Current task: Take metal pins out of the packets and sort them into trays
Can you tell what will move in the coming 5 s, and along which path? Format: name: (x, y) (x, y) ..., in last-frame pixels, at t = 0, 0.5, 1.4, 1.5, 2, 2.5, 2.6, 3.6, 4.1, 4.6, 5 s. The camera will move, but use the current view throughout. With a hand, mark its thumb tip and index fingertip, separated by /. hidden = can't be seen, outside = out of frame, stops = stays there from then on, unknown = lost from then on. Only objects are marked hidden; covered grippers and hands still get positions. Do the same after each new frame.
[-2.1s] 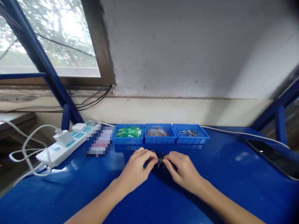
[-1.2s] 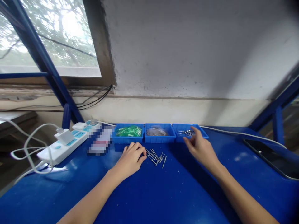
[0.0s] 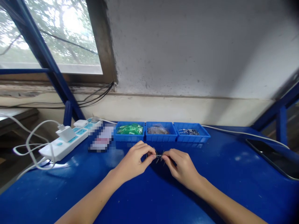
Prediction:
thin metal pin: (159, 156) (164, 150) hidden hidden hidden hidden hidden hidden hidden hidden hidden
thin metal pin: hidden hidden (157, 163) (157, 163) (158, 159) (165, 157) hidden hidden hidden hidden hidden
thin metal pin: hidden hidden hidden hidden hidden hidden hidden (152, 161) (158, 157) (161, 159) (161, 162)
left hand: (154, 155)/(155, 158) (149, 155)/(153, 160) (153, 161)/(153, 165) (152, 161)/(153, 165) (154, 157)/(154, 162) (152, 152)/(155, 153) (150, 153)/(153, 150) (147, 160)/(149, 161) (151, 155)/(154, 158) (154, 157)/(158, 161) (155, 159)/(159, 163)
right hand: (164, 157)/(163, 160) (174, 154)/(171, 155) (160, 165)/(161, 168) (160, 165)/(161, 169) (163, 161)/(162, 163) (174, 158)/(173, 163) (190, 140)/(189, 141) (162, 161)/(160, 159) (165, 157)/(164, 162) (166, 156)/(167, 167) (166, 160)/(169, 172)

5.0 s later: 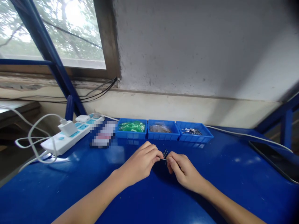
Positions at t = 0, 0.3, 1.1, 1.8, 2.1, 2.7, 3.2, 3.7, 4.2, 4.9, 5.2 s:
thin metal pin: (164, 160) (161, 157) (168, 149) hidden hidden hidden hidden hidden hidden hidden hidden
thin metal pin: hidden hidden hidden (159, 153) (160, 155) (162, 153) (191, 125) hidden hidden hidden hidden
thin metal pin: hidden hidden hidden hidden hidden hidden hidden (158, 152) (162, 154) (165, 155) (187, 130)
left hand: (158, 157)/(162, 161) (156, 153)/(162, 155) (155, 150)/(156, 154) (152, 150)/(154, 154) (156, 152)/(160, 157) (156, 150)/(156, 155) (155, 157)/(158, 156) (156, 147)/(156, 150) (159, 153)/(160, 157) (160, 153)/(159, 159) (155, 148)/(158, 148)
right hand: (169, 158)/(172, 170) (167, 160)/(165, 160) (177, 151)/(176, 151) (164, 159)/(162, 152) (165, 158)/(163, 159) (166, 158)/(164, 154) (196, 132)/(200, 126) (164, 158)/(164, 149) (168, 157)/(166, 158) (167, 159)/(165, 156) (189, 138)/(189, 136)

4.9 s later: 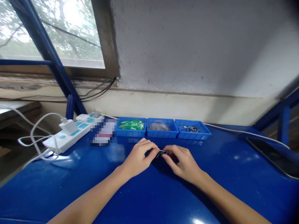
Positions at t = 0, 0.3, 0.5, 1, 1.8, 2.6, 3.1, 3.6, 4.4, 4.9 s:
thin metal pin: (163, 151) (184, 128) hidden hidden hidden hidden hidden hidden hidden hidden
thin metal pin: hidden hidden (157, 150) (155, 150) (162, 153) (162, 149) (196, 129) hidden hidden hidden
left hand: (158, 149)/(158, 156) (154, 145)/(157, 145) (151, 148)/(152, 149) (150, 150)/(150, 152) (157, 151)/(159, 154) (156, 147)/(156, 154) (152, 152)/(153, 150) (152, 148)/(153, 152) (156, 148)/(155, 154) (157, 150)/(158, 149)
right hand: (165, 155)/(163, 153) (186, 134)/(186, 133) (192, 131)/(198, 122) (168, 149)/(166, 140) (166, 153)/(166, 155) (166, 155)/(163, 152) (194, 130)/(197, 129) (163, 153)/(162, 150) (166, 153)/(164, 154) (166, 154)/(165, 156)

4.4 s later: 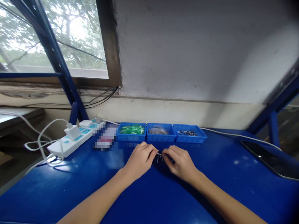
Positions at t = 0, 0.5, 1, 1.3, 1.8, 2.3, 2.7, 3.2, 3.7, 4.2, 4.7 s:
thin metal pin: (159, 154) (159, 151) (161, 154) (184, 125) hidden hidden hidden hidden hidden hidden hidden
left hand: (156, 150)/(155, 156) (157, 152)/(158, 151) (157, 151)/(157, 157) (160, 160)/(156, 157) (155, 150)/(155, 155) (157, 151)/(158, 151) (156, 151)/(156, 159) (156, 151)/(156, 157) (164, 166)/(166, 161) (156, 155)/(159, 154) (158, 153)/(160, 153)
right hand: (165, 155)/(163, 156) (165, 155)/(164, 158) (164, 156)/(163, 155) (187, 133)/(188, 129) (162, 155)/(159, 153) (165, 154)/(163, 154) (164, 155)/(163, 154) (162, 157)/(162, 154) (194, 132)/(199, 127) (163, 158)/(160, 154) (166, 154)/(165, 156)

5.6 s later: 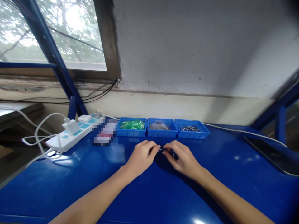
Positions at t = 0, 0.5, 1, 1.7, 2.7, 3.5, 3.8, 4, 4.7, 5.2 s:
thin metal pin: (162, 149) (194, 120) hidden hidden hidden hidden hidden hidden hidden hidden
thin metal pin: hidden hidden (156, 151) (161, 147) (163, 148) hidden hidden hidden hidden hidden
thin metal pin: hidden hidden (154, 167) (154, 167) (154, 167) (158, 154) (161, 153) (162, 151) (196, 123) hidden
left hand: (158, 146)/(158, 152) (170, 168)/(173, 161) (153, 150)/(156, 152) (157, 147)/(157, 152) (158, 146)/(157, 151) (155, 153)/(154, 155) (157, 150)/(157, 155) (158, 150)/(158, 152) (158, 148)/(157, 155) (170, 139)/(170, 128)
right hand: (166, 153)/(164, 149) (197, 126)/(199, 122) (166, 149)/(163, 143) (166, 151)/(164, 148) (166, 152)/(165, 148) (164, 153)/(163, 147) (164, 153)/(163, 154) (165, 151)/(163, 153) (200, 128)/(197, 130) (180, 131)/(183, 136)

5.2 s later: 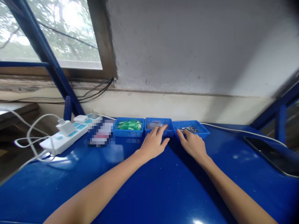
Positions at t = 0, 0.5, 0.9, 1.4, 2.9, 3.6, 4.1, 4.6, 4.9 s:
blue plastic tray: (159, 127) (164, 137) (160, 128) (161, 133) (153, 135) (158, 118) (164, 117) (160, 119) (165, 125)
blue plastic tray: (191, 129) (197, 132) (189, 135) (181, 135) (184, 138) (193, 135) (205, 122) (214, 122) (205, 122)
bunch of clear plastic packets: (156, 125) (162, 136) (159, 127) hidden (162, 148) stops
bunch of metal pins: (189, 129) (195, 131) (189, 135) (181, 137) (174, 151) (177, 151) stops
left hand: (168, 140)/(168, 128) (164, 157)/(159, 143) (154, 142)/(155, 140) (160, 144)/(169, 141) (154, 147)/(159, 135) (152, 123)/(155, 112) (155, 113)/(155, 104) (161, 126)/(166, 123) (162, 129)/(170, 128)
right hand: (178, 132)/(181, 136) (206, 136)/(207, 136) (204, 134)/(202, 134) (192, 135)/(191, 130) (191, 152)/(186, 137) (207, 142)/(198, 127) (218, 131)/(221, 124) (221, 131)/(226, 129) (219, 125)/(220, 127)

